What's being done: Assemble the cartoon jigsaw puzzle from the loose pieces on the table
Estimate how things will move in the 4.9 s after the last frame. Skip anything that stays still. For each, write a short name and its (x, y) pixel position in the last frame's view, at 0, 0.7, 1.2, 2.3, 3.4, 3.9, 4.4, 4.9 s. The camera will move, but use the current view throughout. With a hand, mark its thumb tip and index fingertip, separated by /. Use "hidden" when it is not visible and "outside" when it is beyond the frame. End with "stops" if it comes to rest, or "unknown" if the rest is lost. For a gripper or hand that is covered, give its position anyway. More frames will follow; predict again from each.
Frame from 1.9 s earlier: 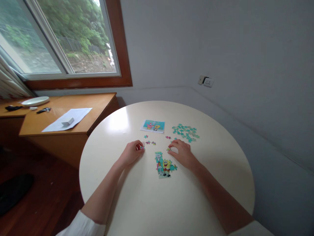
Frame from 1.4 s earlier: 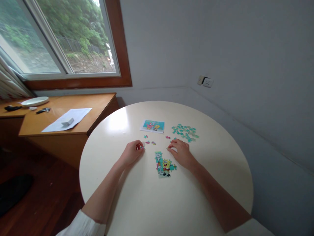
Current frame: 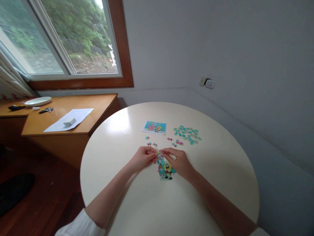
yellow-green puzzle piece: (159, 153) (159, 153) (160, 153) (159, 153) (160, 153) (160, 153) (159, 152) (152, 144)
left hand: (161, 154)/(157, 157) (161, 153)/(157, 158) (160, 153)/(156, 158) (160, 151)/(155, 160) (161, 153)/(157, 157) (160, 156)/(161, 152) (158, 153)/(160, 152) (154, 145)/(152, 143)
right hand: (163, 154)/(159, 152) (163, 154)/(162, 156) (164, 153)/(164, 156) (164, 154)/(163, 155) (165, 154)/(164, 157) (164, 154)/(164, 157) (163, 151)/(164, 154) (165, 153)/(161, 154)

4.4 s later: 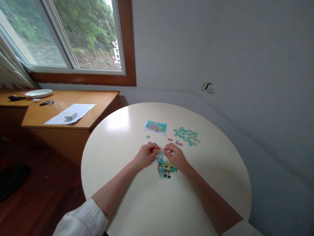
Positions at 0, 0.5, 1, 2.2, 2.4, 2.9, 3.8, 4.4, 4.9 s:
yellow-green puzzle piece: (159, 151) (153, 143) (157, 139) (164, 165) (165, 166) stops
partly assembled cartoon puzzle: (165, 167) (165, 167) (165, 166) (171, 162) stops
left hand: (158, 152)/(160, 151) (155, 144)/(153, 142) (157, 142)/(158, 139) (162, 168)/(164, 166) (162, 167)/(163, 167) (163, 168)/(162, 167) (163, 168)/(163, 169) (163, 168)/(164, 169) (165, 171)/(164, 168)
right hand: (163, 151)/(164, 153) (165, 152)/(161, 153) (161, 159)/(157, 150) (168, 154)/(164, 148) stops

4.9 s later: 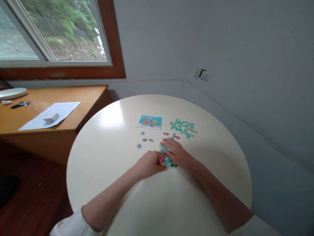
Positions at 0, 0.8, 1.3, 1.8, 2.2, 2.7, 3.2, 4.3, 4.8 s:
left hand: (163, 168)/(162, 166) (162, 168)/(162, 167) (162, 165)/(162, 167) (162, 164)/(162, 166) (163, 166)/(162, 165) (161, 163)/(160, 163) (162, 165)/(160, 164) (151, 139)/(148, 141) (152, 140)/(149, 143)
right hand: (165, 150)/(159, 144) (165, 150)/(160, 144) (165, 150)/(160, 144) (165, 150)/(160, 144) (165, 150)/(160, 144) (165, 150)/(160, 144) (166, 149)/(160, 144) (180, 140)/(177, 136) (179, 139)/(178, 138)

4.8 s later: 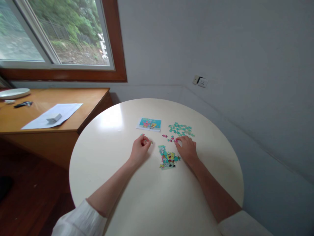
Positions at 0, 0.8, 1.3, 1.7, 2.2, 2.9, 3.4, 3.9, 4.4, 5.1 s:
pink puzzle piece: (176, 140) (176, 141) (177, 141) (165, 145) (160, 148) (161, 150) (159, 150) (160, 153) (160, 155) (159, 155)
left hand: (152, 141)/(149, 144) (152, 142)/(149, 144) (151, 142)/(149, 144) (156, 148)/(156, 146) (160, 152)/(161, 149) (160, 152)/(158, 152) (160, 154)/(157, 154) (160, 157)/(157, 156) (160, 159)/(158, 158) (158, 158)/(157, 157)
right hand: (177, 142)/(176, 140) (176, 142)/(178, 142) (176, 142)/(175, 142) (165, 144)/(166, 143) (162, 147)/(163, 147) (162, 149)/(161, 146) (162, 151)/(160, 150) stops

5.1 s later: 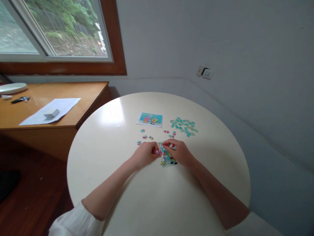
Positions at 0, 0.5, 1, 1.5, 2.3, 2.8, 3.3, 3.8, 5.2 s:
pink puzzle piece: (160, 153) (158, 157) (158, 161) (158, 161) (159, 162) (159, 164) (160, 165) (160, 164) (161, 148)
left hand: (159, 155)/(158, 154) (158, 161)/(155, 157) (159, 167)/(155, 163) (158, 168)/(153, 162) (159, 170)/(155, 166) (155, 166)/(156, 168) (157, 168)/(157, 171) (157, 167)/(157, 170) (160, 147)/(161, 150)
right hand: (165, 146)/(162, 146) (165, 147)/(162, 146) (165, 147)/(162, 147) (165, 147)/(162, 147) (165, 148)/(162, 147) (164, 156)/(163, 155) (165, 162)/(163, 161) (164, 162)/(162, 161) (164, 149)/(158, 145)

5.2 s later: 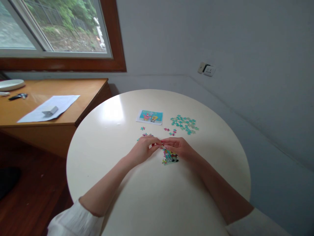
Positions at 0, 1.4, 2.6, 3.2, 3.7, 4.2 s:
pink puzzle piece: (161, 146) (170, 134) (170, 135) (171, 138) stops
left hand: (160, 145)/(162, 148) (138, 130)/(141, 130) (140, 133)/(145, 132) (138, 132)/(138, 134) (137, 141)/(139, 137) (143, 138)/(145, 133)
right hand: (164, 147)/(159, 143) (170, 135)/(170, 135) (173, 136)/(169, 136) (173, 138)/(170, 138) stops

